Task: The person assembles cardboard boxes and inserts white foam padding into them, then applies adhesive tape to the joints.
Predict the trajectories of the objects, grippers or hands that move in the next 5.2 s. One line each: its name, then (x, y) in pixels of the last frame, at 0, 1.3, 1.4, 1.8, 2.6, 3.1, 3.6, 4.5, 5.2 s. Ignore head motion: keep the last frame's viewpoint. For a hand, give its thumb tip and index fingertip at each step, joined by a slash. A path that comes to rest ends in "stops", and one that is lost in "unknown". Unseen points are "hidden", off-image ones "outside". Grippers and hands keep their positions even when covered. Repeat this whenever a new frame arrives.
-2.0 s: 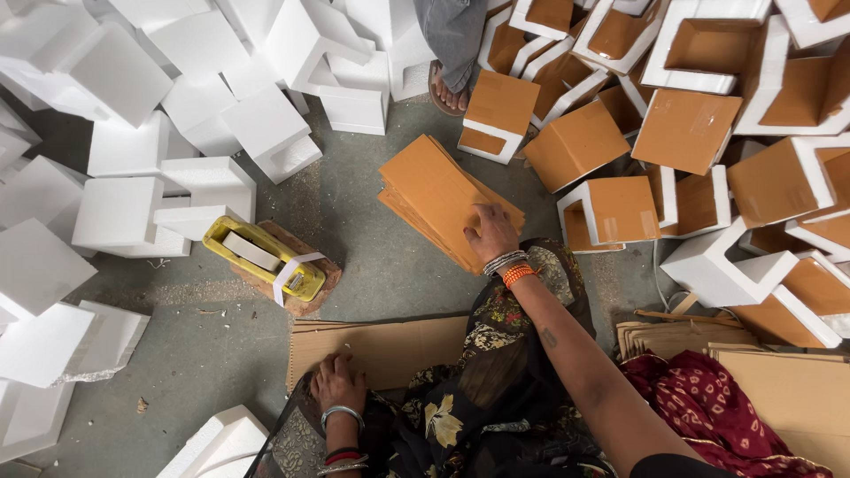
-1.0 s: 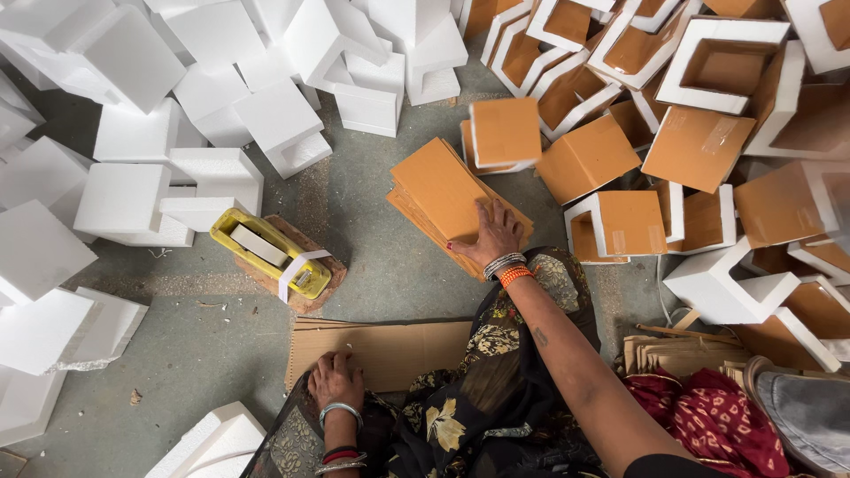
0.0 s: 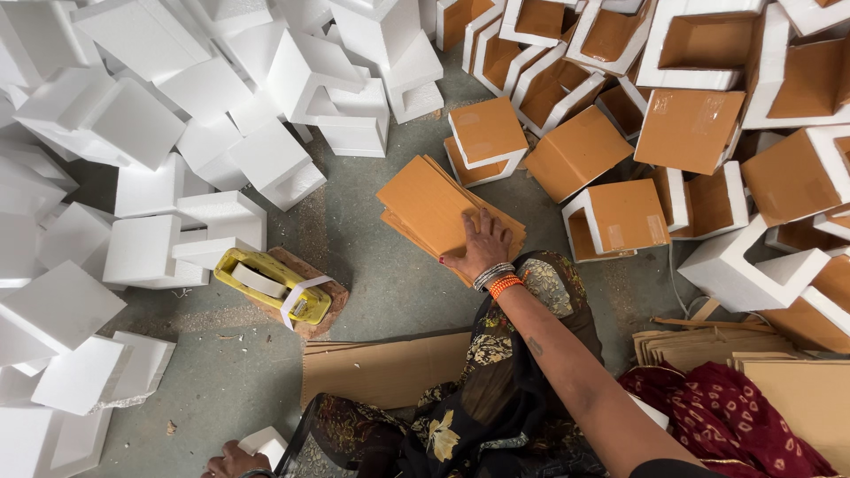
white L-shaped foam piece: (263, 449) (388, 352) (394, 352) (326, 360) outside stops
white U-shaped foam pad: (126, 122) (126, 122) (126, 122) (126, 122) (126, 122) (32, 308) outside (369, 355) (419, 311)
white U-shaped foam pad with rough edge: (104, 372) (104, 372) (104, 372) (104, 372) (104, 372) (104, 372) (209, 415) (153, 422) (153, 422)
left hand: (262, 454)/(222, 443) (356, 348)/(336, 353) (364, 352)/(344, 355) (288, 396)/(252, 386) (132, 353)/(79, 357) (86, 316)/(43, 330) outside (375, 404)/(374, 378) (408, 420)/(391, 366)
right hand: (443, 263)/(468, 213) (410, 346)/(400, 301) (412, 347)/(404, 312) (417, 334)/(409, 317) (442, 365)/(401, 345) (433, 369)/(395, 346) (476, 399)/(437, 368) (419, 297)/(409, 286) (427, 296)/(426, 275)

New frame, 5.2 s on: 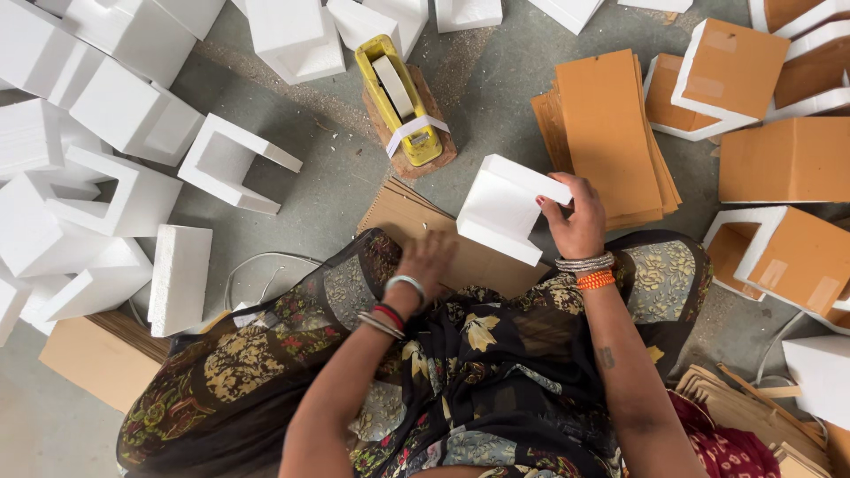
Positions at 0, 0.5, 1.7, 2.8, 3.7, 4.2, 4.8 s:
white U-shaped foam pad: (510, 208) (503, 207) (455, 262) (459, 254) (414, 218) (432, 224) (436, 217)
brown cardboard strip: (452, 247) (452, 247) (414, 220) (427, 212) (461, 237) (461, 231) (468, 233)
left hand: (443, 294)/(454, 242) (447, 218)/(442, 190) (376, 214)/(372, 209) (453, 242)/(414, 200) (388, 210)/(365, 186) (406, 220)/(389, 192) (417, 227)/(395, 191)
right hand: (538, 198)/(551, 175) (535, 198)/(551, 177) (470, 239)/(452, 222) (467, 225)/(448, 180) (487, 229)/(493, 210) (472, 248)/(463, 204) (470, 247)/(455, 221)

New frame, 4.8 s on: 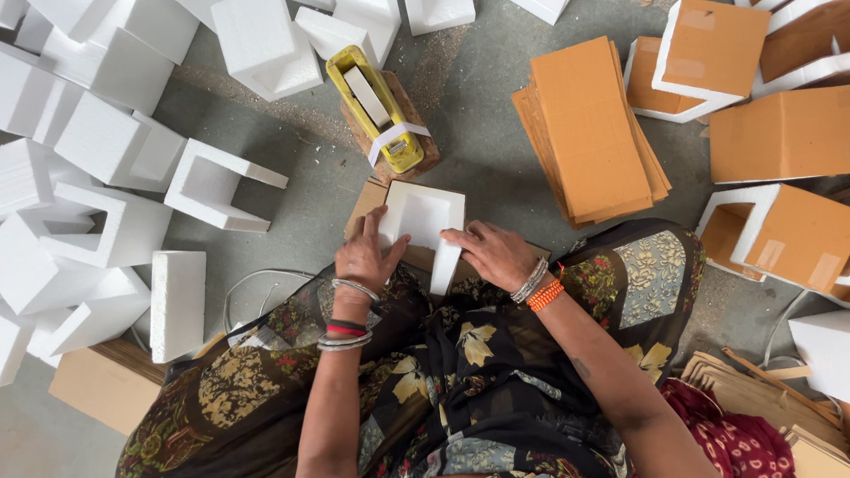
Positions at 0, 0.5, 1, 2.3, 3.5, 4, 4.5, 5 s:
white U-shaped foam pad: (425, 230) (425, 233) (422, 225) (417, 209) (421, 209) (415, 210) (405, 202) (395, 216)
orange cardboard sheet: (591, 126) (591, 126) (591, 126) (591, 126) (596, 128) (607, 171) (433, 270) (418, 261)
brown cardboard strip: (462, 239) (463, 237) (441, 266) (431, 248) hidden hidden hidden hidden
left hand: (407, 240)/(382, 206) (405, 245)/(380, 220) (417, 204)/(407, 174) (429, 206)/(404, 164) (431, 204)/(400, 169) (413, 206)/(403, 168) (402, 216)/(405, 173) (386, 183)/(394, 181)
right hand: (463, 257)/(445, 231) (462, 265)/(442, 242) (451, 252)/(454, 229) (425, 249)/(437, 216) (573, 118)/(569, 47) (652, 131)/(651, 119) (441, 220)/(437, 212) (422, 209)/(413, 200)

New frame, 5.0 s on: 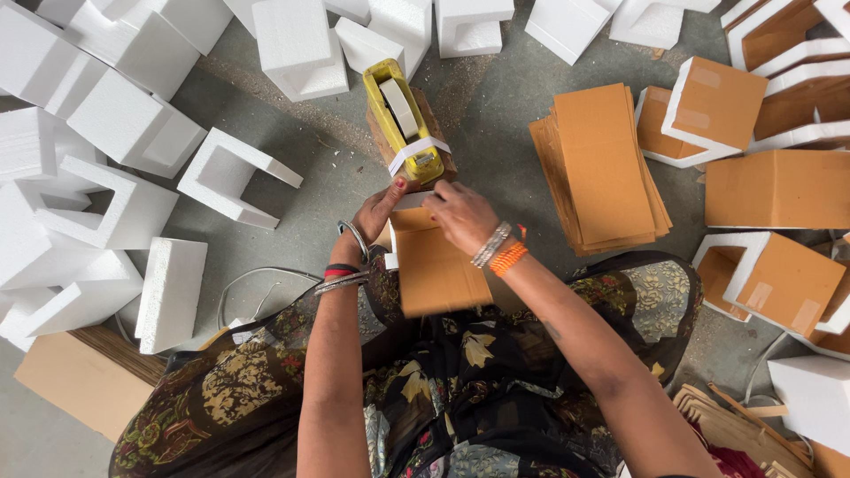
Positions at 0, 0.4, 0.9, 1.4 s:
white U-shaped foam pad: (409, 219) (419, 222) (431, 218) (427, 226)
orange cardboard sheet: (438, 263) (428, 248) (433, 234) (434, 223)
left hand: (407, 186)/(410, 186) (434, 225)/(417, 179) (422, 214)/(416, 186) (418, 215)/(412, 192)
right hand: (438, 215)/(431, 205) (432, 214)/(422, 189) (445, 283)/(437, 260) (434, 248)/(435, 254)

